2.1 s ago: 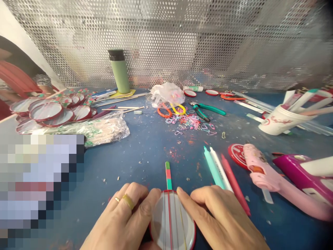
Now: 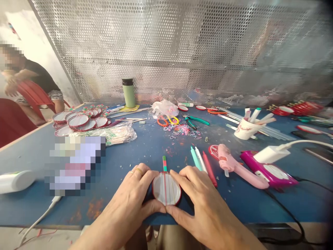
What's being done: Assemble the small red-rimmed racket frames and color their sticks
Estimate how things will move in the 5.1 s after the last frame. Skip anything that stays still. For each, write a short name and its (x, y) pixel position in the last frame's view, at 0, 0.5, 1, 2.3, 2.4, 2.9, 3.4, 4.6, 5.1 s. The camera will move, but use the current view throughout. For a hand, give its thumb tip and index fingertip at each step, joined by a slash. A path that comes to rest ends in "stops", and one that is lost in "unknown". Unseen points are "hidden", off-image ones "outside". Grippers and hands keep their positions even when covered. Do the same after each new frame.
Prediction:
red-rimmed round racket frame: (166, 189) (166, 190) (166, 190) (166, 190) (166, 190) (166, 189) (163, 184) stops
left hand: (166, 204)/(162, 179) (164, 208)/(159, 172) (161, 201)/(162, 177) (161, 199)/(165, 178) (162, 199)/(164, 179) (162, 200)/(163, 177) (158, 192)/(161, 175) (157, 192)/(161, 179) (156, 192)/(162, 172)
right hand: (169, 202)/(168, 175) (168, 203)/(168, 175) (166, 203)/(168, 177) (165, 203)/(167, 179) (165, 202)/(168, 178) (165, 203)/(167, 177) (164, 197)/(165, 170) (166, 195)/(166, 170) (167, 196)/(167, 168)

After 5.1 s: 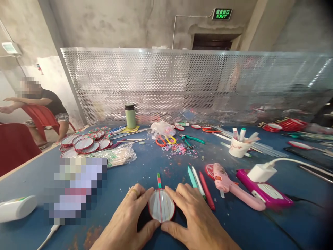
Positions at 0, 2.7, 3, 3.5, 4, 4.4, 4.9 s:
teal-handled cutting pliers: (190, 140) (245, 113) (223, 114) (183, 142) (178, 142) (171, 146) (170, 150)
thin wooden stick: (136, 140) (139, 131) (141, 97) (176, 140) (166, 139) (151, 131) (160, 138)
left hand: (154, 217)/(159, 194) (129, 140)/(131, 137) (133, 117)/(137, 117) (168, 150)/(164, 154) (163, 150)/(165, 156) (147, 140)/(151, 145) (151, 144)/(157, 141)
right hand: (164, 222)/(164, 189) (261, 103)/(256, 134) (229, 107)/(223, 131) (181, 137)/(182, 143) (173, 146)/(169, 136) (171, 157)/(166, 152) (171, 164)/(170, 160)

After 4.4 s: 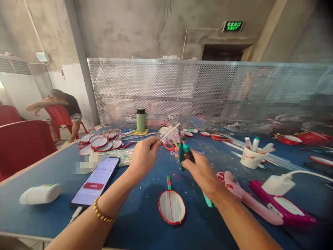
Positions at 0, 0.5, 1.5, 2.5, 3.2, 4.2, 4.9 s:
teal-handled cutting pliers: (184, 149) (187, 153) (191, 154) (188, 154) (179, 159) (172, 174) (195, 144)
thin wooden stick: (169, 133) (175, 141) (175, 142) (175, 143) (171, 147) (161, 156) hidden
left hand: (161, 142)/(163, 147) (164, 146)/(169, 144) (163, 147)/(168, 146) (161, 148)/(165, 149) (162, 149)/(163, 156) (156, 157)/(159, 159) (152, 148)/(155, 149)
right hand: (183, 161)/(178, 155) (183, 166)/(182, 163) (185, 165)/(178, 159) (183, 165)/(178, 157) (173, 170)/(172, 168) (166, 167)/(165, 169) (189, 142)/(192, 144)

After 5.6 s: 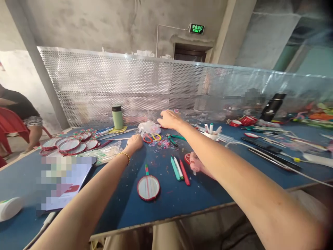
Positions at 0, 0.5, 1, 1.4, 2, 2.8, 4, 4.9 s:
pink hot glue gun: (198, 165) (198, 165) (198, 165) (198, 165) (217, 157) (180, 143) (175, 154) (172, 155)
short wooden stick piece: hidden (150, 150) (151, 162) (147, 159) (142, 151) (145, 154) stops
left hand: (141, 143)/(140, 142) (150, 153)/(149, 152) (152, 163)/(152, 164) (148, 160)/(148, 158) (141, 154)/(143, 153) (141, 156)/(142, 159) stops
right hand: (159, 120)/(161, 118) (221, 179)/(212, 175) (205, 170)/(205, 168) (206, 170)/(206, 172) (208, 164)/(210, 166) (177, 150)/(185, 166) (170, 161)/(177, 174) (168, 162)/(177, 176)

